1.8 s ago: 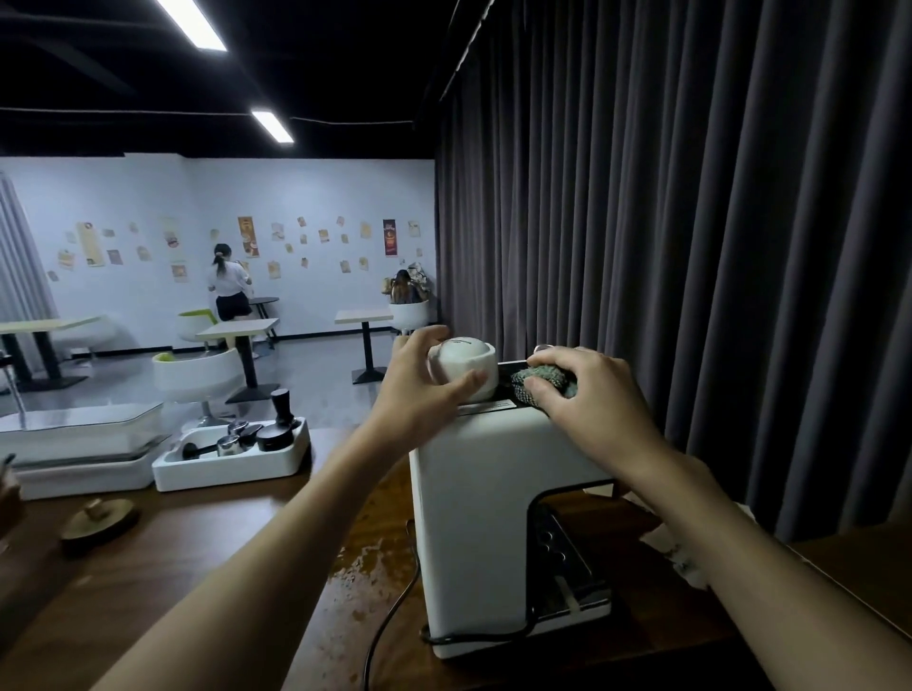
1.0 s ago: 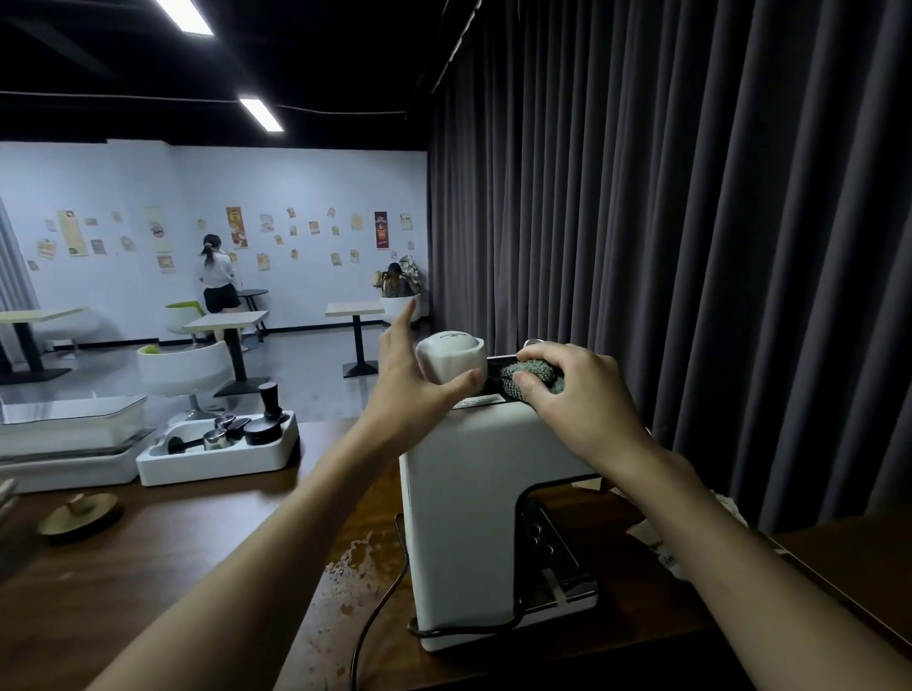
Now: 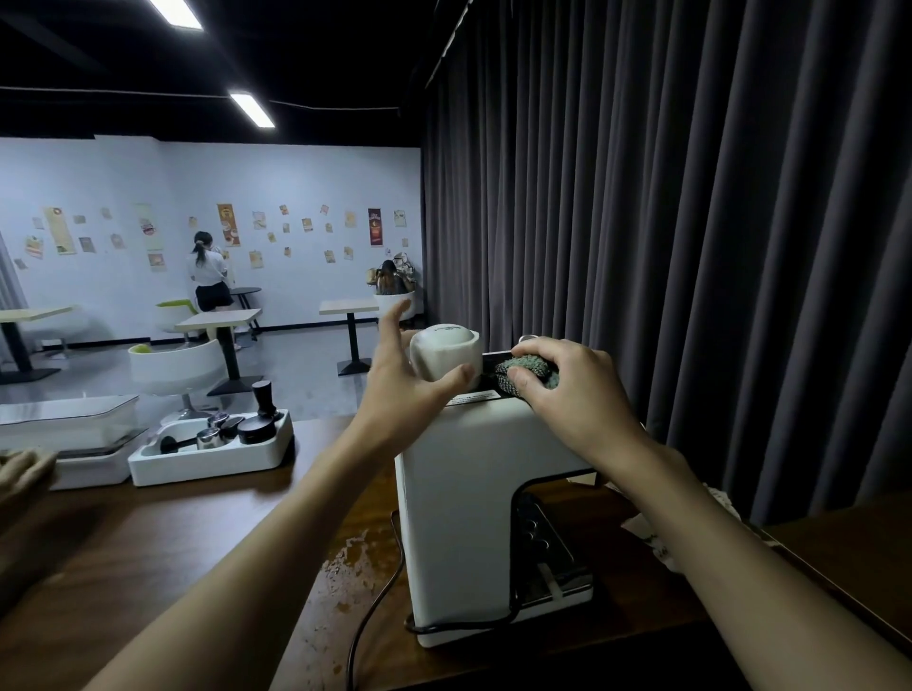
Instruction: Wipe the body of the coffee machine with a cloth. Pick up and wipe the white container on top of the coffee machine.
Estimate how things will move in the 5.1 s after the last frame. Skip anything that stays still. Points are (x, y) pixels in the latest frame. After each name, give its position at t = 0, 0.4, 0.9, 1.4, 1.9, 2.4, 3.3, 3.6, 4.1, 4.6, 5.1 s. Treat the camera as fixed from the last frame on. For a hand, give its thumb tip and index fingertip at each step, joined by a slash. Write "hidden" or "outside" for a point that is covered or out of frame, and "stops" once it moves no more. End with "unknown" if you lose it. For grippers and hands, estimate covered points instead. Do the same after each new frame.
green cleaning cloth: (526, 375) (525, 374) (525, 373) (522, 384) (592, 326) (771, 392) (810, 466) (833, 460) (812, 456) (806, 454) (791, 456)
round white container: (446, 356) (445, 353) (445, 353) (444, 355) (501, 324) (690, 389) (776, 492) (812, 495) (740, 463) (733, 474) (721, 471)
left hand: (471, 370)/(417, 296) (469, 370)/(411, 296) (464, 367)/(407, 301) (449, 369)/(422, 314) (525, 356)/(479, 294) (756, 437)/(662, 329) (832, 545)/(759, 436) (849, 560)/(761, 435) (792, 500)/(774, 425) (779, 526)/(737, 432) (769, 523)/(741, 419)
right hand: (516, 366)/(513, 348) (514, 366)/(512, 347) (514, 366)/(512, 347) (519, 373)/(506, 351) (578, 324)/(595, 284) (772, 403)/(759, 360) (823, 497)/(775, 483) (855, 460)/(800, 436) (794, 456)/(766, 421) (794, 453)/(761, 420) (779, 450)/(744, 416)

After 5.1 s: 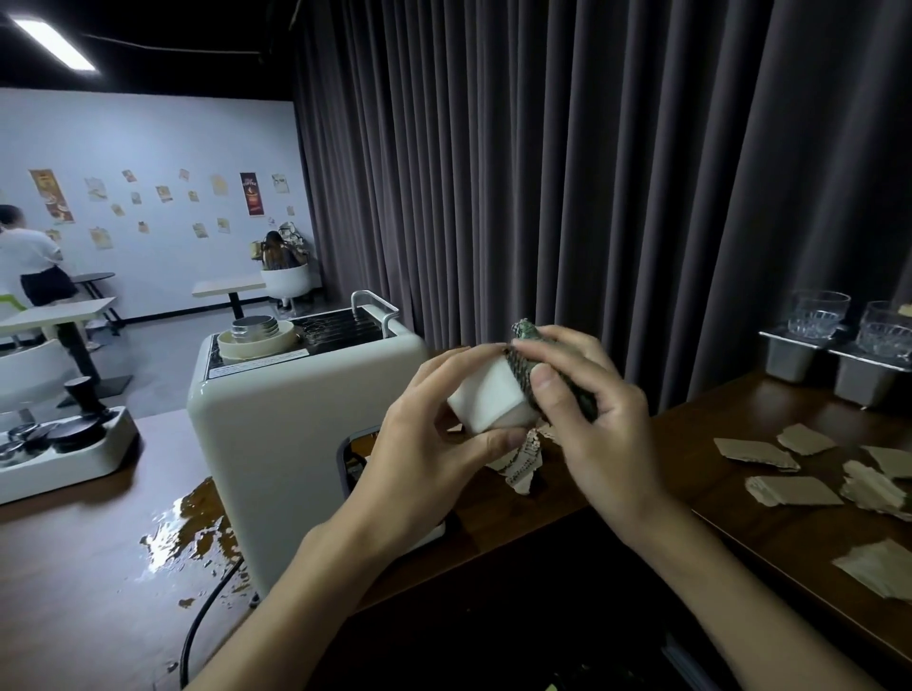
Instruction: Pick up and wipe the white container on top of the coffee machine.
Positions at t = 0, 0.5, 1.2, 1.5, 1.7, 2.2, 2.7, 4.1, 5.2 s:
green cleaning cloth: (544, 370) (547, 374) (540, 350) (536, 354) (535, 356) (545, 354) (550, 361) (558, 357) (505, 387)
round white container: (490, 393) (503, 372) (497, 370) (490, 384) (496, 382) (502, 373) (503, 368) (495, 382) (461, 412)
left hand: (526, 432)/(506, 343) (518, 417)/(495, 326) (505, 411)/(493, 330) (526, 416)/(502, 336) (518, 411)/(485, 311) (506, 385)/(491, 313) (498, 382)/(500, 339) (508, 375)/(513, 320) (507, 457)/(453, 377)
right hand: (534, 366)/(511, 341) (558, 353)/(537, 316) (550, 343)/(531, 307) (535, 364)/(516, 325) (549, 363)/(526, 326) (559, 351)/(533, 315) (561, 349)/(545, 313) (534, 367)/(528, 321) (506, 400)/(488, 356)

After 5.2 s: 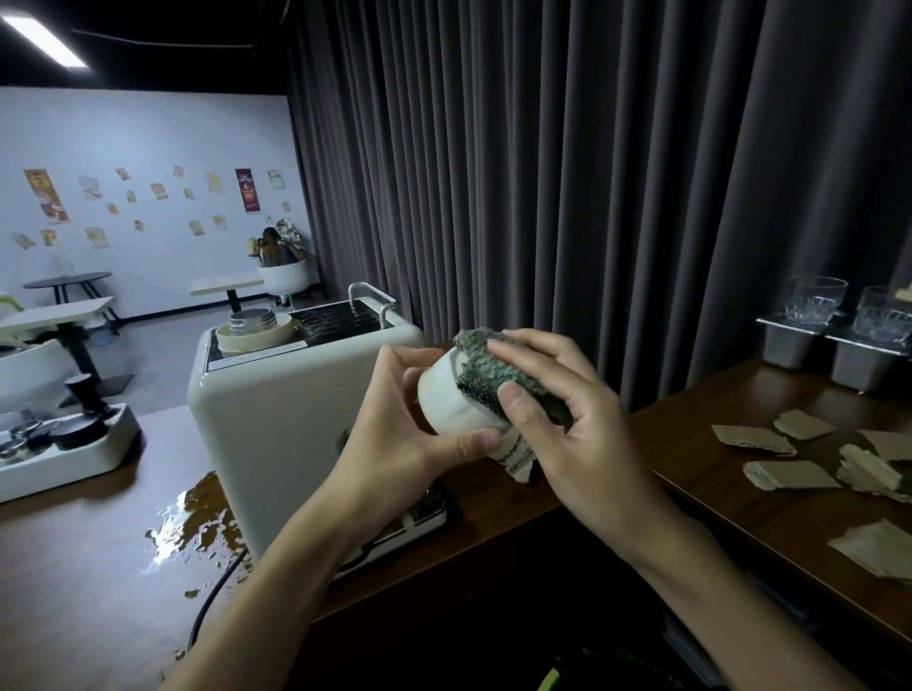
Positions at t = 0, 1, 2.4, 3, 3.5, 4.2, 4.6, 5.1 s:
green cleaning cloth: (502, 373) (442, 343) (358, 330) (358, 330) (358, 331) (357, 330) (279, 320) (309, 304)
round white container: (459, 399) (348, 354) (250, 310) stops
left hand: (505, 442)/(451, 365) (393, 385)/(323, 298) (278, 307)/(227, 273) (259, 302)/(210, 252) (265, 310)/(207, 250) (255, 300)/(231, 271) (217, 281)/(244, 283) (205, 267)/(246, 268)
right hand: (503, 386)/(484, 344) (432, 341)/(420, 322) (342, 330)/(347, 313) (344, 334)/(348, 314) (344, 333)/(349, 315) (342, 334)/(349, 308) (273, 333)/(270, 301) (295, 307)/(296, 283)

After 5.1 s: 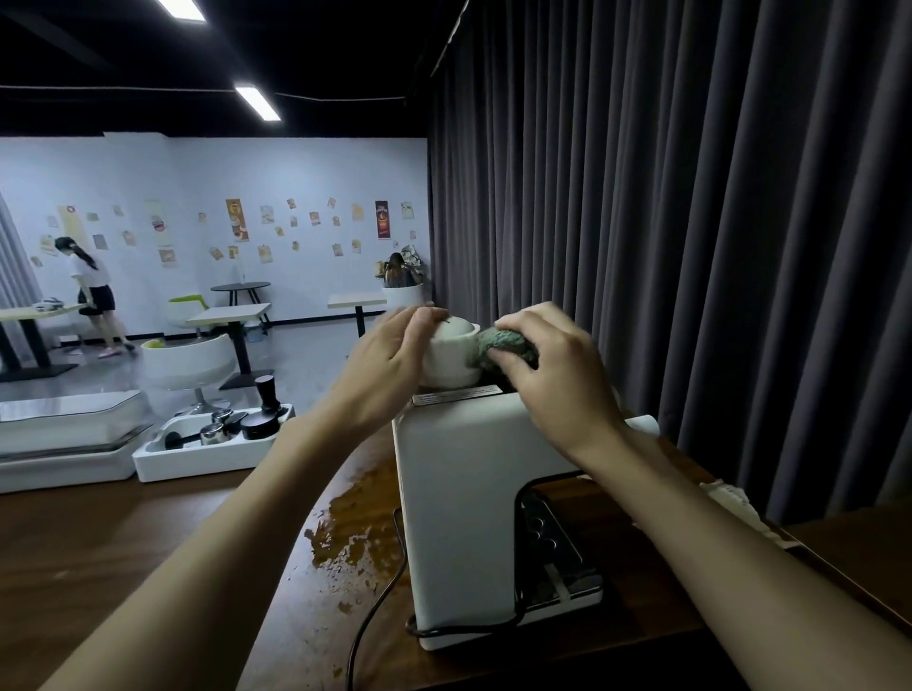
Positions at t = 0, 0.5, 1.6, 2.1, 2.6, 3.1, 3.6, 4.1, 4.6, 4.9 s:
green cleaning cloth: (506, 349) (501, 353) (527, 368) (526, 369) (527, 371) (529, 371) (531, 373) (558, 363) (545, 373) (543, 375)
left hand: (424, 307)/(449, 308) (429, 327)/(458, 307) (461, 349)/(479, 332) (431, 321)/(446, 326) (431, 328)/(449, 323) (452, 346)/(466, 316) (473, 341)/(438, 331) (474, 342)/(447, 318) (469, 339)/(464, 318) (474, 337)/(461, 316)
right hand: (493, 351)/(496, 327) (491, 351)/(498, 330) (518, 366)/(532, 340) (517, 370)/(531, 341) (518, 372)/(529, 343) (518, 373)/(530, 344) (519, 374)/(532, 346) (552, 363)/(557, 334) (532, 379)/(534, 353) (546, 372)/(525, 361)

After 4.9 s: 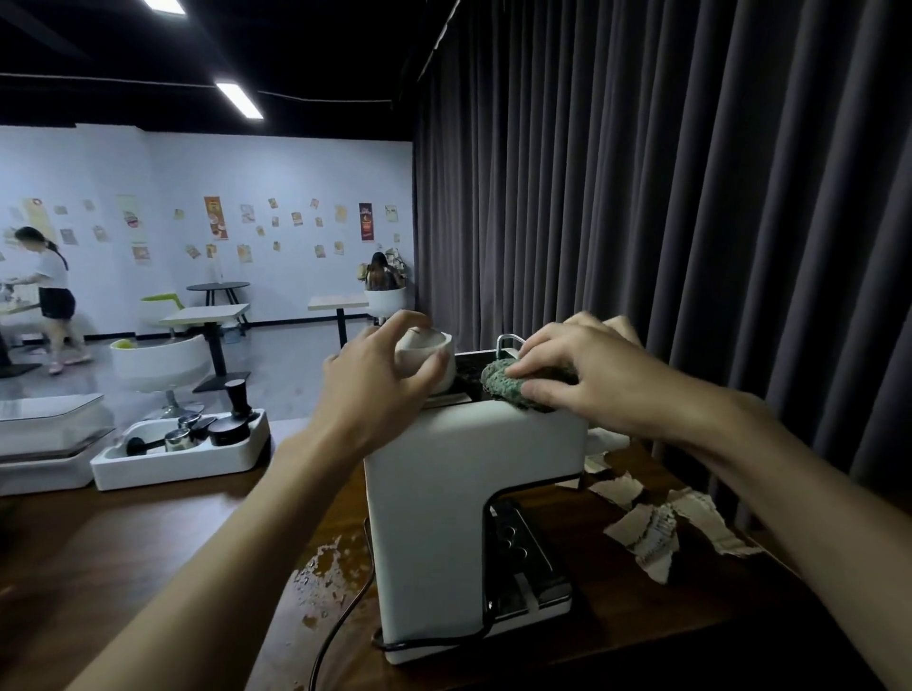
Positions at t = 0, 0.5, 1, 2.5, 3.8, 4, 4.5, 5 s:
green cleaning cloth: (513, 383) (490, 364) (481, 352) (481, 363) (474, 358) (482, 384) stops
left hand: (445, 344)/(434, 323) (444, 364)/(437, 325) (442, 371)/(433, 324) (438, 372)/(431, 325) (434, 372)/(428, 324) (433, 372)/(428, 324) (432, 371)/(429, 322) (389, 335)/(415, 316)
right hand: (516, 381)/(495, 369) (486, 365)/(476, 355) (500, 342)/(476, 351) (477, 352)/(452, 340) (466, 351)/(444, 342) (484, 377)/(455, 362) (464, 355)/(432, 362) (501, 408)/(465, 382)

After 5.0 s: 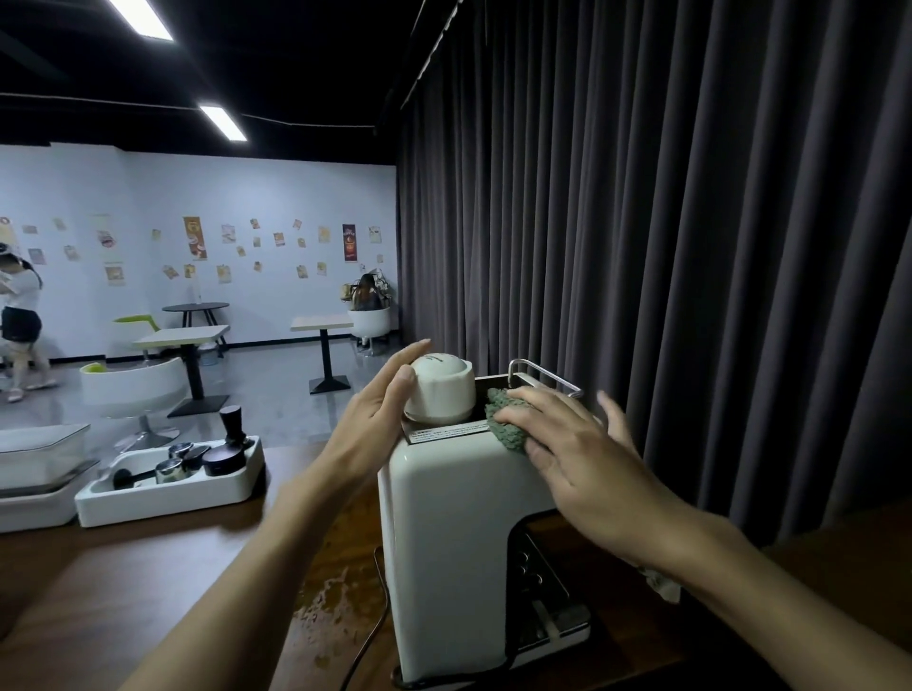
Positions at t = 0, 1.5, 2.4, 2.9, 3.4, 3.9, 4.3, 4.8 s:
green cleaning cloth: (507, 417) (591, 397) (495, 431) (474, 390) (477, 390) (482, 403) (489, 409) (490, 413)
round white container: (439, 388) (539, 392) stops
white coffee machine: (473, 524) (539, 527) stops
left hand: (414, 363)/(435, 344) (564, 469)/(521, 365) (503, 439)/(496, 392) (453, 375)/(467, 365) (482, 391)/(495, 382) (484, 401)/(476, 426) (482, 407)/(492, 409) (481, 413)/(493, 424)
right hand: (526, 434)/(489, 409) (584, 396)/(557, 377) (502, 460)/(513, 410) (565, 423)/(570, 360) (559, 439)/(567, 360) (558, 463)/(570, 361) (563, 480)/(573, 363) (562, 479)/(572, 363)

